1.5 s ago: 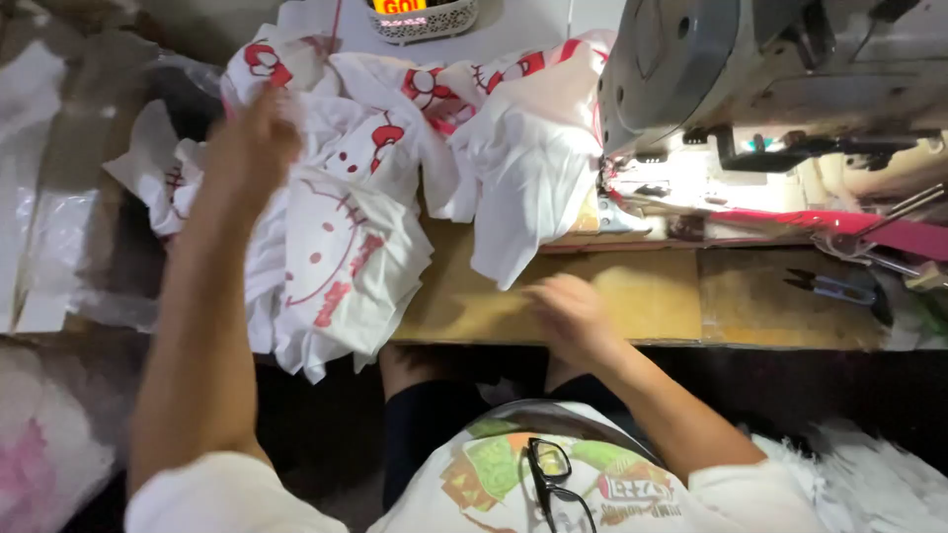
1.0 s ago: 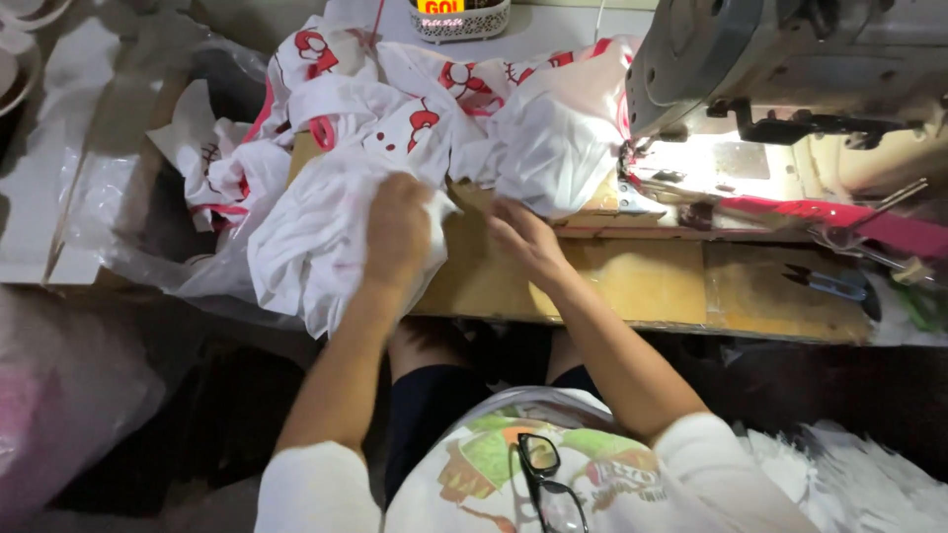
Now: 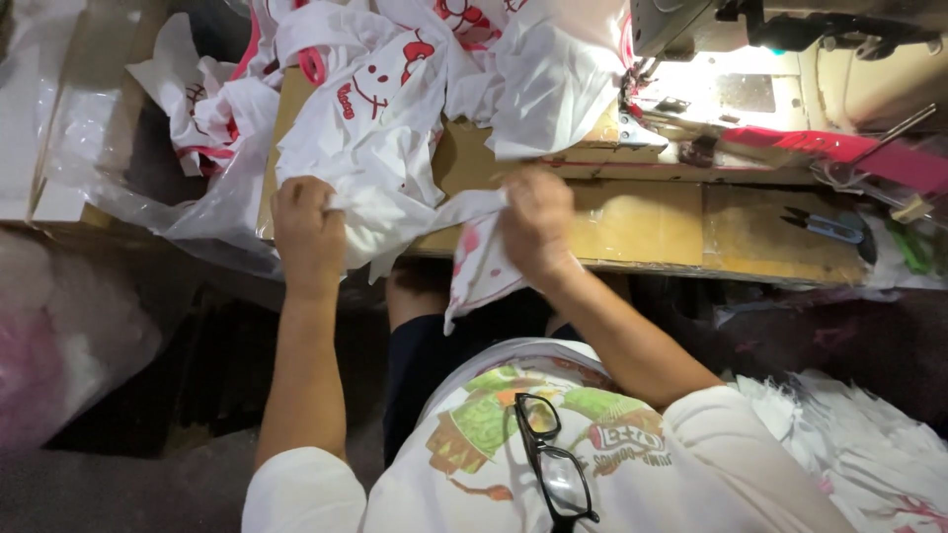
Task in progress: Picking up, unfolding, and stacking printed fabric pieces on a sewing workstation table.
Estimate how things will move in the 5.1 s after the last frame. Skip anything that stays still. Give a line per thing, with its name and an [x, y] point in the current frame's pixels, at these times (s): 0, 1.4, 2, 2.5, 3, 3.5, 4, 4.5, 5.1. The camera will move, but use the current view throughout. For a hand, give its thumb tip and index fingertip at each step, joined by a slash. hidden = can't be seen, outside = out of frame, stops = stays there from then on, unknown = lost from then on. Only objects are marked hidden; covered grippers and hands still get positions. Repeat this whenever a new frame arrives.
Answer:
white Hello Kitty fabric piece: [471, 237] [487, 163] [462, 250] [452, 225] [558, 202] [596, 226] [579, 158] [591, 224] [595, 238]
white fabric piece with pink trim: [548, 81] [548, 81] [548, 81] [548, 81] [548, 81] [548, 81] [548, 81] [583, 12] [565, 56]
left hand: [334, 213]/[333, 203] [302, 95]/[322, 85] [381, 226]/[392, 198] [455, 120]/[453, 125] [613, 88]/[624, 85] [627, 133]/[636, 107] [514, 189]/[516, 191] [584, 125]/[594, 92] [554, 251]/[572, 251]
right hand: [505, 199]/[499, 187] [585, 179]/[574, 153] [548, 310]/[533, 302] [471, 203]/[479, 172] [592, 207]/[588, 212] [640, 251]/[631, 253] [617, 221]/[614, 232] [620, 161]/[617, 172] [748, 241]/[735, 253]

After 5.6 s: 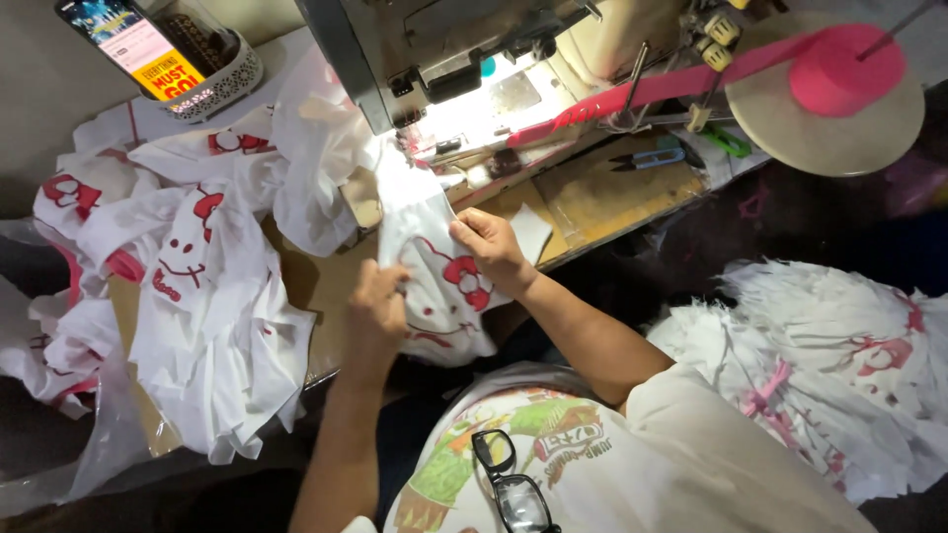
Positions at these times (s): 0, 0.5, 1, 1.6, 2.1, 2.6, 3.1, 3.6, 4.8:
white Hello Kitty fabric piece: [432, 274] [384, 195] [327, 129] [283, 95] [440, 302] [277, 324] [326, 271] [341, 243] [375, 228]
left hand: [392, 301]/[410, 282] [348, 119]/[344, 133] [399, 185]/[385, 143] [310, 139]/[302, 110] [391, 276]/[382, 239] [400, 335]/[395, 320] [373, 248]/[377, 226] [422, 207]/[414, 179] [434, 262]/[413, 207]
right hand: [453, 222]/[456, 240] [443, 207]/[447, 225] [439, 205]/[431, 183] [443, 212]/[428, 187] [487, 295]/[480, 287] [346, 274]/[329, 272] [401, 286]/[400, 278] [477, 235]/[475, 234] [458, 251]/[464, 252]

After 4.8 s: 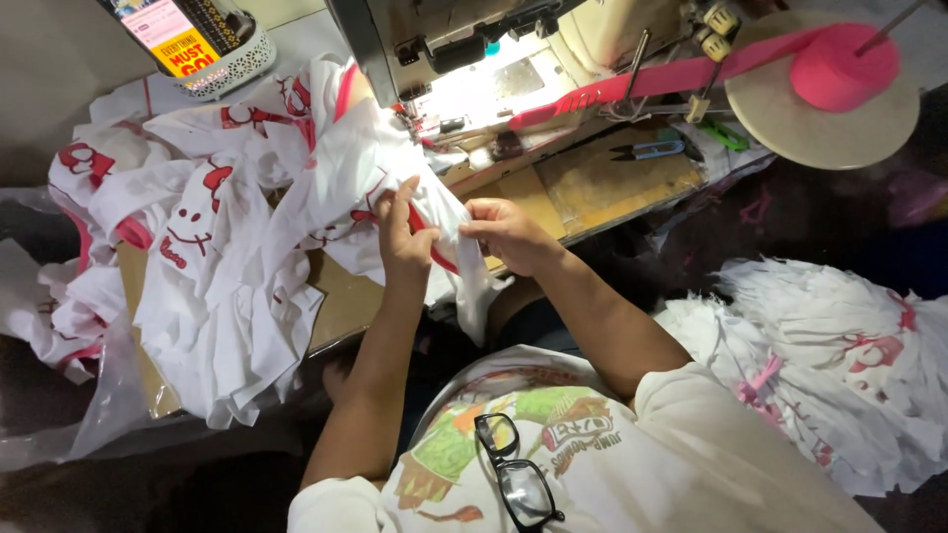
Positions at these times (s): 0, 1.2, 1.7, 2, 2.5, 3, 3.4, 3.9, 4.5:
white Hello Kitty fabric piece: [378, 200] [409, 214] [401, 215] [390, 219] [339, 149] [324, 148] stops
white Hello Kitty fabric piece: [207, 266] [207, 266] [207, 266] [207, 266] [207, 266] [192, 245] [215, 310] [437, 266] [326, 269]
left hand: [433, 240]/[415, 184] [380, 136]/[372, 101] [409, 291]/[410, 285] [363, 209]/[375, 223] [332, 183]/[317, 147] [197, 280]/[187, 269] [217, 322]/[212, 315] [291, 322]/[288, 311] [94, 301]/[66, 293]
right hand: [457, 227]/[462, 228] [458, 217]/[456, 223] [465, 228]/[455, 192] [453, 198]/[443, 170] [412, 209]/[397, 198] [290, 203]/[301, 193] [290, 262]/[280, 234] [491, 255]/[466, 236] [452, 246]/[449, 245]

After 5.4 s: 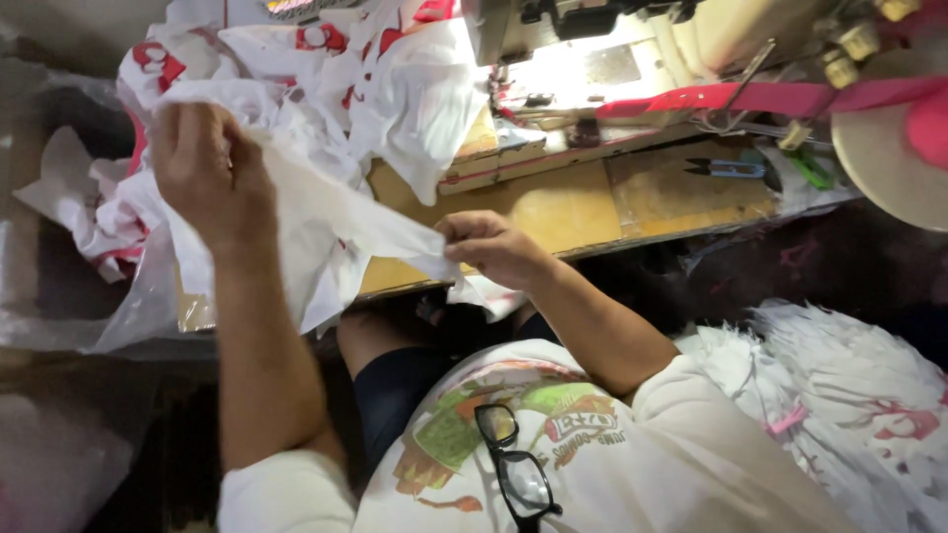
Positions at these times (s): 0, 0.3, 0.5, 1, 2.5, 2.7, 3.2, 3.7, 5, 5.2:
white Hello Kitty fabric piece: [348, 222] [457, 232] [473, 224] [501, 227] [423, 306] [489, 290] [425, 300] [498, 261] [527, 231] [519, 238]
left hand: [231, 133]/[237, 143] [465, 145]/[476, 140] [480, 158]/[501, 153] [508, 143]/[509, 110] [488, 387]/[508, 361] [468, 288]/[476, 271] [485, 342]/[499, 315] [485, 218]/[482, 166] [458, 154]/[457, 113] [448, 104]/[445, 70]
right hand: [443, 256]/[436, 250] [515, 242]/[509, 237] [514, 236]/[514, 234] [545, 236]/[546, 245] [562, 167]/[544, 167] [560, 189]/[560, 191] [542, 194]/[535, 208] [501, 218]/[484, 231] [528, 204]/[531, 210] [518, 181]/[522, 188]

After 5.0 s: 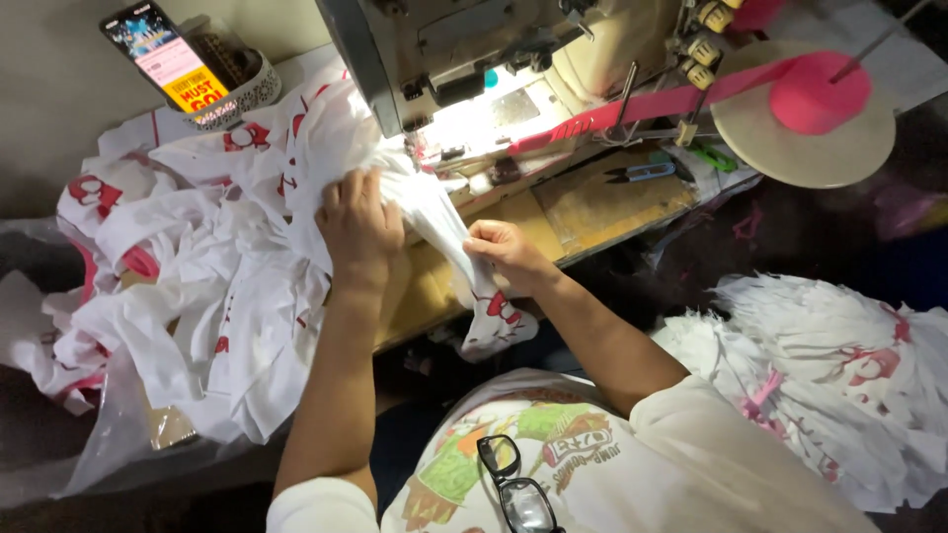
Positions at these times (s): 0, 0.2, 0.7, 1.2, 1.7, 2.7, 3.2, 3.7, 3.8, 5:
white Hello Kitty fabric piece: [467, 266] [465, 275] [458, 286] [456, 275] [433, 256] [347, 153] [287, 117] [404, 299] [431, 316] [362, 242]
left hand: [386, 211]/[378, 175] [372, 168]/[363, 139] [433, 298]/[430, 274] [420, 291]/[420, 274] [388, 293]/[405, 278] [411, 202]/[395, 168] [347, 133]/[348, 114] [408, 244]/[406, 212] [401, 279]/[399, 247] [404, 215]/[421, 196]
right hand: [463, 242]/[468, 247] [449, 223]/[454, 229] [452, 248]/[452, 236] [570, 185]/[558, 178] [456, 219]/[456, 230] [452, 229]/[448, 190] [436, 201]/[420, 182] [407, 303]/[409, 301] [465, 311]/[458, 302] [438, 249]/[443, 257]

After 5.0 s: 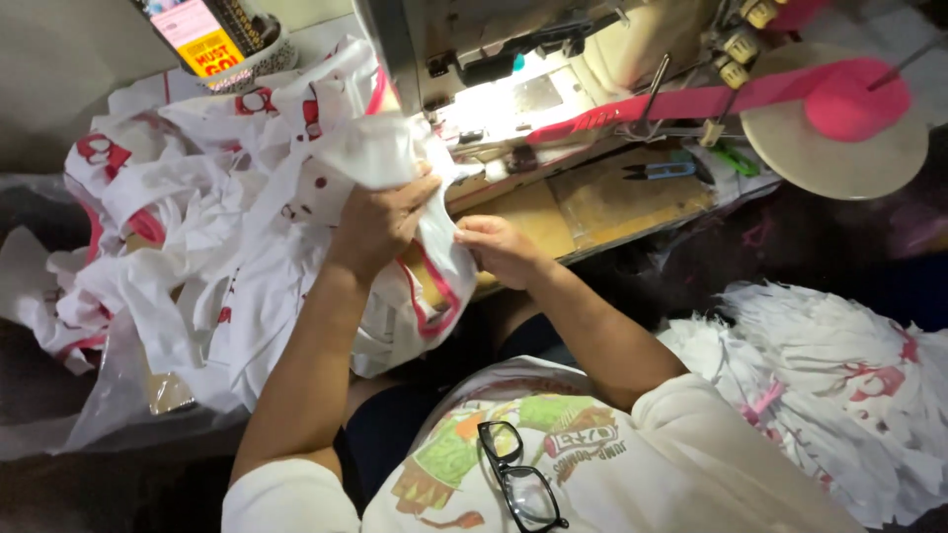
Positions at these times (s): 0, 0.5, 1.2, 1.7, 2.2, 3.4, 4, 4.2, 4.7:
white Hello Kitty fabric piece: [378, 222] [378, 208] [398, 203] [414, 221] [414, 211] [289, 129] [293, 136] stops
white Hello Kitty fabric piece: [244, 303] [244, 303] [244, 303] [244, 303] [244, 303] [235, 281] [268, 307] [277, 304] [257, 301]
left hand: [422, 197]/[441, 179] [442, 195]/[435, 193] [439, 234]/[424, 181] [384, 118]/[380, 99] [429, 297]/[439, 270] [259, 328]/[232, 300] [296, 349]/[304, 310] [245, 300]/[225, 270] [154, 301]/[139, 300]
right hand: [453, 235]/[458, 243] [504, 220]/[513, 231] [503, 225]/[505, 231] [476, 235]/[477, 243] [482, 241]/[476, 204] [330, 178]/[308, 151] [310, 257]/[289, 239] [312, 292]/[300, 256] [324, 239]/[329, 235]

